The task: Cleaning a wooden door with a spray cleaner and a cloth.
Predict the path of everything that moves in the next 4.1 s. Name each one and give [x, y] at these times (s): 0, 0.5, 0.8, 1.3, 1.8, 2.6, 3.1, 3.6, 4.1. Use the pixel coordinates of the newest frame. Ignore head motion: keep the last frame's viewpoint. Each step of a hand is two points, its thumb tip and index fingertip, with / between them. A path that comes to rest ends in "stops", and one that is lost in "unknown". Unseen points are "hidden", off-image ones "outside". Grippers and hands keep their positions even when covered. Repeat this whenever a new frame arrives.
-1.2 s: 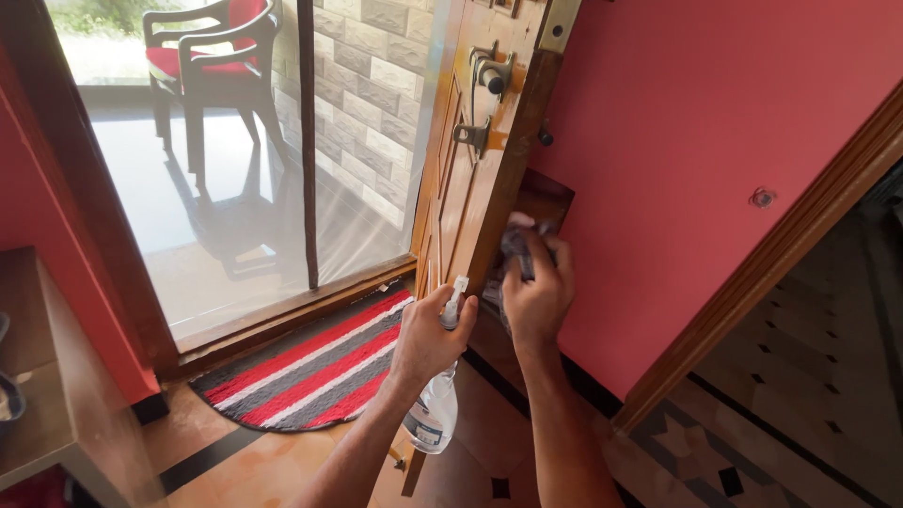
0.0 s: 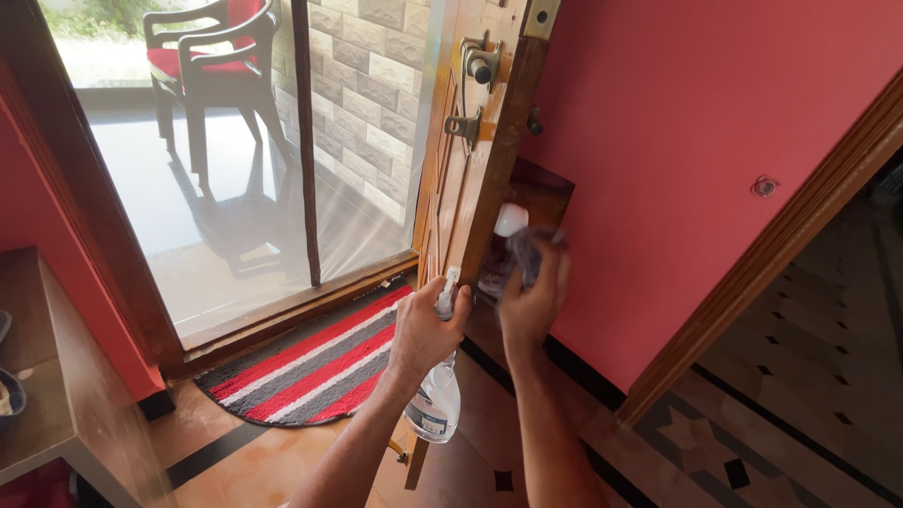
clear spray bottle: [437, 381] [440, 380] [433, 386] [425, 396] [391, 462] [384, 468] [382, 467] [383, 476] [378, 494]
purple checked cloth: [526, 257] [502, 282] [520, 269] [484, 325] [446, 413] [444, 416] [440, 431] [447, 405] [445, 405]
left hand: [466, 287]/[451, 299] [465, 285]/[453, 298] [460, 289]/[446, 305] [449, 311]/[440, 326] [413, 392]/[402, 399] [403, 402]/[394, 412] [403, 402]/[393, 410] [403, 410]/[394, 419] [398, 427]/[389, 435]
right hand: [517, 263]/[530, 238] [516, 238]/[498, 246] [531, 243]/[532, 236] [480, 322]/[495, 310] [434, 426]/[431, 399] [435, 427]/[430, 405] [436, 445]/[428, 422] [440, 422]/[436, 398] [434, 415]/[434, 392]

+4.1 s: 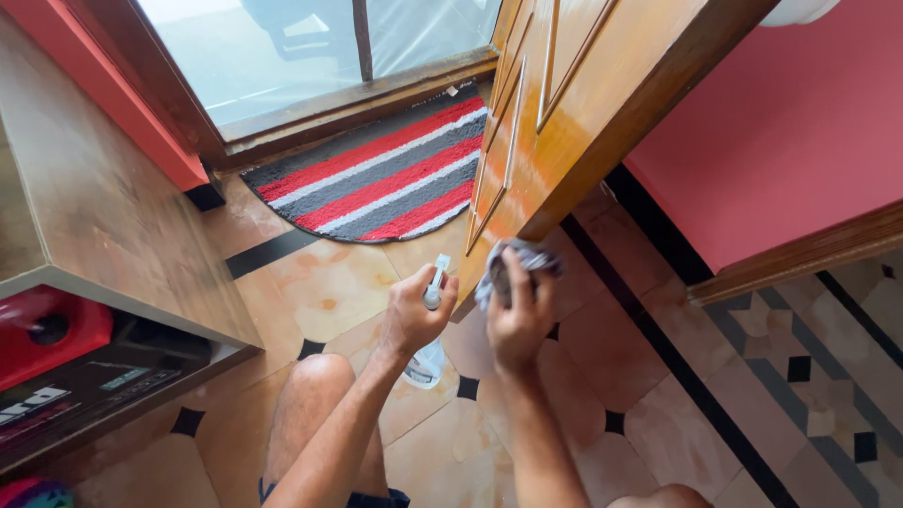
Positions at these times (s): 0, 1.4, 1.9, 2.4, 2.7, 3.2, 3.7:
clear spray bottle: [426, 343] [448, 325] [449, 333] [455, 322] [450, 340] [452, 344] [450, 348]
purple checked cloth: [516, 267] [537, 301] [541, 311] [501, 325] [494, 332] [490, 336] [481, 336]
left hand: [456, 280]/[445, 285] [492, 271]/[488, 268] [496, 279]/[488, 281] [491, 292]/[477, 289] [486, 301]/[469, 302] [481, 304]/[464, 307] [478, 304]/[461, 308]
right hand: [500, 274]/[507, 250] [522, 310]/[529, 290] [539, 313]/[549, 295] [507, 315]/[518, 306] [501, 322]/[509, 313] [503, 326]/[509, 320] [496, 330]/[494, 323]

